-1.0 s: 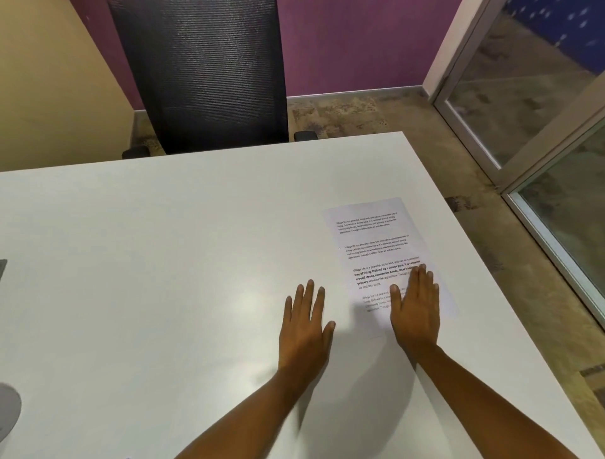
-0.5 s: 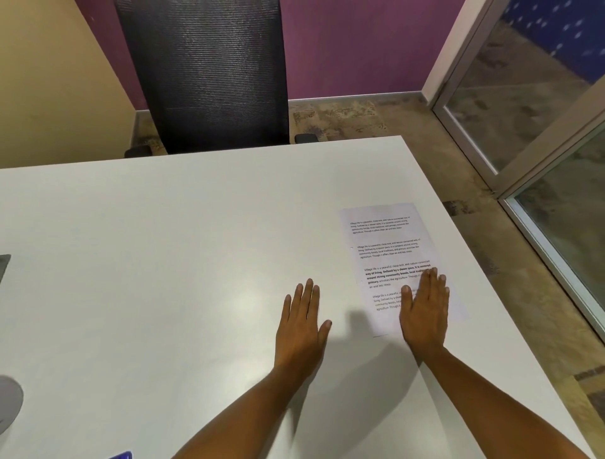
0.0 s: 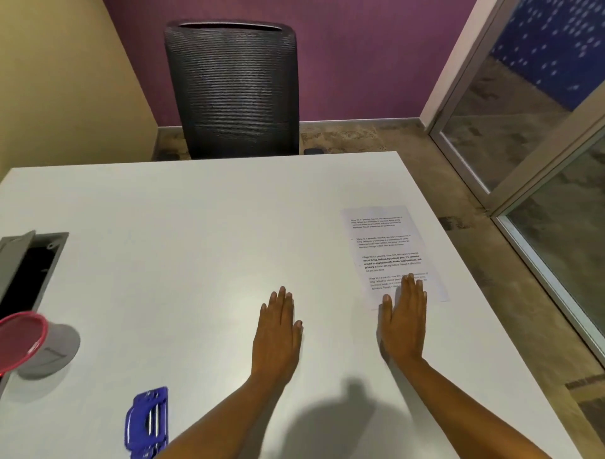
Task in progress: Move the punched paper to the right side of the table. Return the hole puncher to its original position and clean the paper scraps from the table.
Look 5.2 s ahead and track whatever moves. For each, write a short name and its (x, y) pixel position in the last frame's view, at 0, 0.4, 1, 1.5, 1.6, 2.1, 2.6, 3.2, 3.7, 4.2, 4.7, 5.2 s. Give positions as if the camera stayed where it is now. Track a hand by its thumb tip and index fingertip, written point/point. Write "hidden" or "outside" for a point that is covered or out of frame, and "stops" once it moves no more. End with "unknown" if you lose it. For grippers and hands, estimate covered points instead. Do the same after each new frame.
blue hole puncher: (147, 423) (147, 423) (158, 408) (161, 408) (161, 412) outside outside outside stops
left hand: (295, 321)/(287, 294) (247, 397)/(241, 366) outside/(120, 444) (128, 432)/(134, 441) (126, 434)/(131, 442) outside outside outside outside stops
right hand: (389, 297)/(409, 280) (339, 371)/(355, 340) (268, 455)/(286, 408) (268, 455)/(285, 408) (268, 456)/(285, 408) (267, 457)/(285, 408) (267, 457)/(285, 408) (235, 455)/(230, 439) (158, 445)/(155, 447) (155, 447)/(161, 450) (176, 409)/(177, 402) (156, 390)/(159, 390)

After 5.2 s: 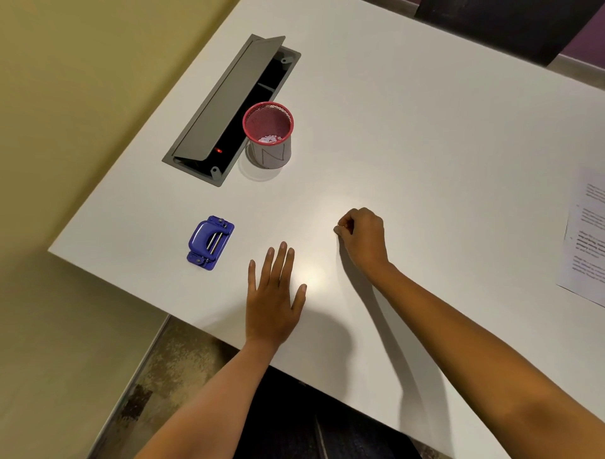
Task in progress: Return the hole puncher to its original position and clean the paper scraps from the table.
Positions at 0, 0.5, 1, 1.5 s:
right hand: (341, 227)/(343, 229) (350, 226)/(347, 230) (350, 221)/(345, 214) (317, 118)/(302, 119)

